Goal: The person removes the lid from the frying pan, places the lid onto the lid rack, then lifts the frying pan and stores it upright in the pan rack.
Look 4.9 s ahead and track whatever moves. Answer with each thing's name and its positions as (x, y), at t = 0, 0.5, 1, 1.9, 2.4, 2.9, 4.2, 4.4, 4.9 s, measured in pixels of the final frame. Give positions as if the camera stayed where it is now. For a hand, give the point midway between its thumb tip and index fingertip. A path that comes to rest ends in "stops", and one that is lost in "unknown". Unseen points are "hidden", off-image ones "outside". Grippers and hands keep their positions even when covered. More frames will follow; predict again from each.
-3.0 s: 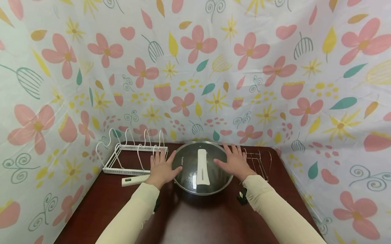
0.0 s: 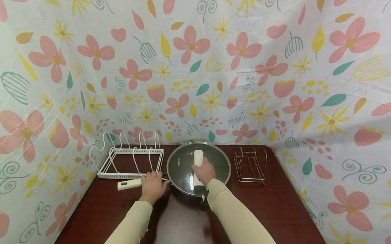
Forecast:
glass lid with white handle: (199, 168) (199, 168) (198, 168) (204, 160) (215, 150) (231, 144) (262, 145) (264, 144) (274, 142)
left hand: (171, 178) (171, 178) (171, 178) (171, 179) (171, 180) (171, 179) (159, 182) stops
right hand: (202, 163) (201, 163) (201, 164) (206, 156) (217, 147) (232, 139) (261, 140) (264, 139) (272, 138)

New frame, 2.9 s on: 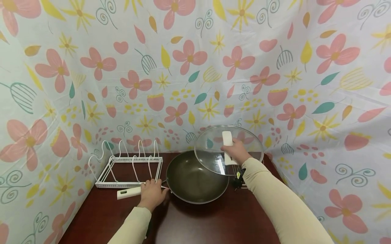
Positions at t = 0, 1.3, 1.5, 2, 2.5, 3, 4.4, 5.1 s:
glass lid with white handle: (229, 150) (258, 150) (261, 149) (270, 147) (278, 144) (284, 141) (288, 144) (283, 148)
left hand: (170, 186) (159, 189) (159, 189) (156, 189) stops
right hand: (230, 145) (257, 145) (260, 145) (268, 143) (272, 142) (277, 140) (279, 146) (274, 150)

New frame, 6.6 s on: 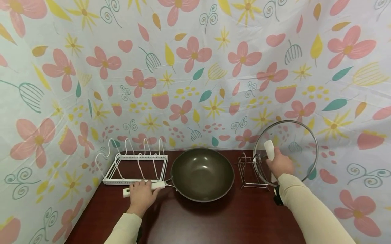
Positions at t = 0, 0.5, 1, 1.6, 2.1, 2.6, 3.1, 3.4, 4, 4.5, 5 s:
left hand: (161, 187) (161, 187) (161, 187) (161, 187) (161, 187) (161, 187) (161, 187) (161, 187) (161, 187) (152, 188) (146, 192)
right hand: (277, 154) (276, 155) (274, 155) (274, 155) (274, 156) (274, 156) (274, 157) (276, 157) (276, 156) (244, 164) (207, 199)

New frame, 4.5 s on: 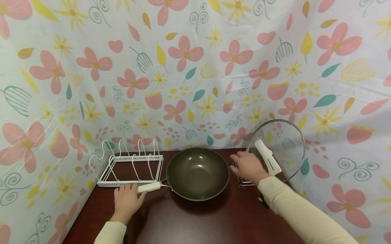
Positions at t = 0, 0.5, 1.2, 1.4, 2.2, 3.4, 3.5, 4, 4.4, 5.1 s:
frying pan with white handle: (198, 174) (197, 173) (197, 172) (197, 171) (197, 167) (197, 165) stops
right hand: (238, 162) (202, 198) (203, 200) (204, 198) (205, 192) (205, 189) (205, 189) (205, 188) (199, 184) (172, 184)

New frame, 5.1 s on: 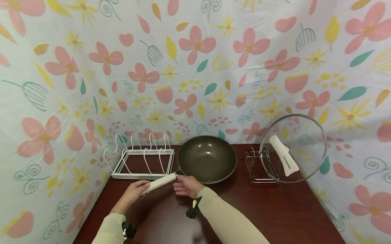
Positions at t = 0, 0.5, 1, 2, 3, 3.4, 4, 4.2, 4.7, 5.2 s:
frying pan with white handle: (207, 159) (207, 159) (207, 159) (204, 157) (203, 156) (203, 156) (202, 157) (202, 155) (188, 136) (171, 123)
left hand: (157, 184) (160, 187) (154, 185) (177, 181) (210, 185) (209, 184) (213, 184) (215, 184) (207, 173) (195, 164)
right hand: (183, 179) (183, 176) (186, 177) (197, 184) (221, 190) (231, 195) (233, 196) (233, 197) (227, 190) (206, 185)

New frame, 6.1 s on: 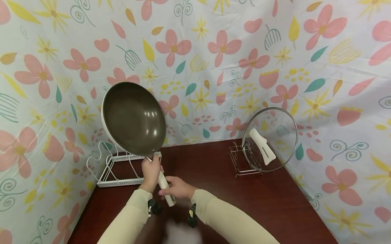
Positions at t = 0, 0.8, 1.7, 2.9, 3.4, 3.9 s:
frying pan with white handle: (134, 119) (129, 111) (111, 106) (102, 109) (105, 114) (108, 121)
left hand: (163, 158) (156, 155) (142, 152) (130, 157) (131, 159) (130, 164)
right hand: (166, 190) (154, 186) (144, 185) (134, 188) (132, 192) (129, 200)

